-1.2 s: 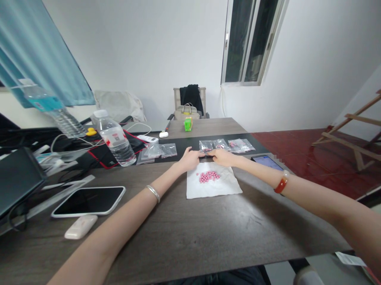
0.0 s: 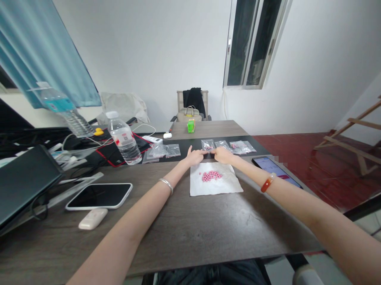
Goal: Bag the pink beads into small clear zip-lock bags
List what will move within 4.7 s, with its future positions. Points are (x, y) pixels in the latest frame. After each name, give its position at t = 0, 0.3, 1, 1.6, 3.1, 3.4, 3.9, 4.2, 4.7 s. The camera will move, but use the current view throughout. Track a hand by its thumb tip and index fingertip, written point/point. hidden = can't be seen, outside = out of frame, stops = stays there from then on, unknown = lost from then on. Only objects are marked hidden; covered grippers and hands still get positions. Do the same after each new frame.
small clear zip-lock bag: (172, 150) (172, 150) (177, 148) (199, 143) (203, 138) (203, 138) (203, 138) (202, 135) (203, 127)
left hand: (201, 155)/(209, 153) (188, 153)/(193, 150) (175, 152)/(177, 150) (201, 141)/(197, 134) (203, 140)/(201, 144) (201, 139)/(199, 144) (201, 136)/(199, 142) (199, 137)/(195, 143) (200, 134)/(197, 142)
right hand: (217, 155)/(209, 155) (219, 152)/(212, 154) (216, 143)/(211, 143) (199, 135)/(205, 147) (204, 143)/(203, 149) (206, 142)/(205, 150) (204, 138)/(209, 147) (206, 136)/(212, 143) (210, 132)/(204, 128)

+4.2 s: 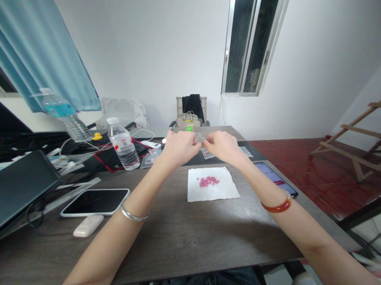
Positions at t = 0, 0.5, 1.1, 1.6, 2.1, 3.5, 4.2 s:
small clear zip-lock bag: (200, 142) (201, 135) (203, 139) (197, 142) (202, 143) (191, 168) (192, 165)
left hand: (198, 144)/(193, 150) (199, 141)/(195, 149) (202, 141)/(198, 149) (201, 151)/(203, 134) (210, 154)/(209, 137) (196, 172)/(193, 157) (196, 172)/(193, 159)
right hand: (204, 143)/(209, 150) (208, 139)/(202, 135) (202, 143)/(199, 141) (199, 145)/(198, 148) (199, 146)/(198, 150) (202, 171)/(200, 171) (211, 163)/(207, 163)

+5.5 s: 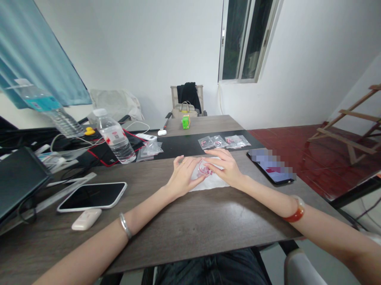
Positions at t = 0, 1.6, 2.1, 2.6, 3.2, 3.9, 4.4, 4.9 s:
small clear zip-lock bag: (199, 168) (191, 162) (191, 162) (191, 163) (192, 164) stops
left hand: (206, 175)/(203, 161) (198, 164)/(193, 155) (199, 166)/(194, 154) (199, 165)/(194, 154) (200, 166)/(195, 155) (204, 174)/(201, 159) (200, 168)/(196, 156) (202, 171)/(198, 157)
right hand: (207, 164)/(203, 161) (231, 145)/(225, 143) (201, 150)/(195, 143) (212, 167)/(212, 164) (215, 170)/(214, 171) (206, 166)/(202, 165) (210, 173)/(212, 170) (208, 167)/(207, 168)

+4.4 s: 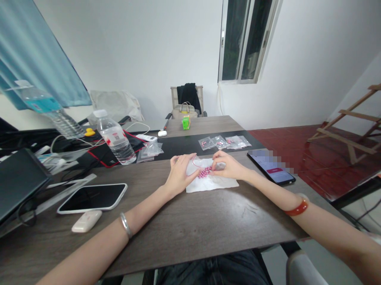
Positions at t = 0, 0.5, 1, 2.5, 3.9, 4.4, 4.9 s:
left hand: (201, 169)/(197, 156) (203, 171)/(199, 158) (205, 175)/(202, 160) (206, 175)/(204, 160) (202, 170)/(199, 158) (203, 172)/(200, 159) (205, 175)/(203, 160)
right hand: (211, 173)/(213, 171) (209, 168)/(208, 169) (208, 165)/(204, 164) (205, 169)/(202, 169) (215, 174)/(216, 173) (215, 161)/(214, 164) (207, 167)/(204, 168)

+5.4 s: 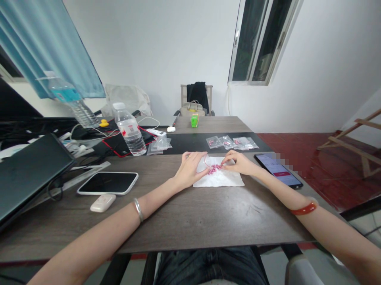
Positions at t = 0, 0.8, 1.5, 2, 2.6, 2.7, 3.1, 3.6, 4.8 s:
small clear zip-lock bag: (204, 162) (201, 158) (204, 150) (202, 144) (199, 140) (199, 140) (203, 145) (201, 142) (211, 138)
left hand: (210, 169)/(208, 155) (205, 163)/(205, 151) (208, 156)/(206, 143) (206, 148)/(204, 137) (205, 142)/(199, 134) (207, 141)/(200, 135) (213, 139)/(204, 136) (212, 139)/(203, 130) (207, 128)/(207, 132)
right hand: (221, 168)/(221, 165) (219, 168)/(216, 168) (210, 148)/(206, 147) (222, 160)/(214, 155) (220, 158)/(214, 155) (219, 157)/(214, 156) (217, 154)/(215, 152) (208, 137)/(210, 142) (218, 129)/(218, 132)

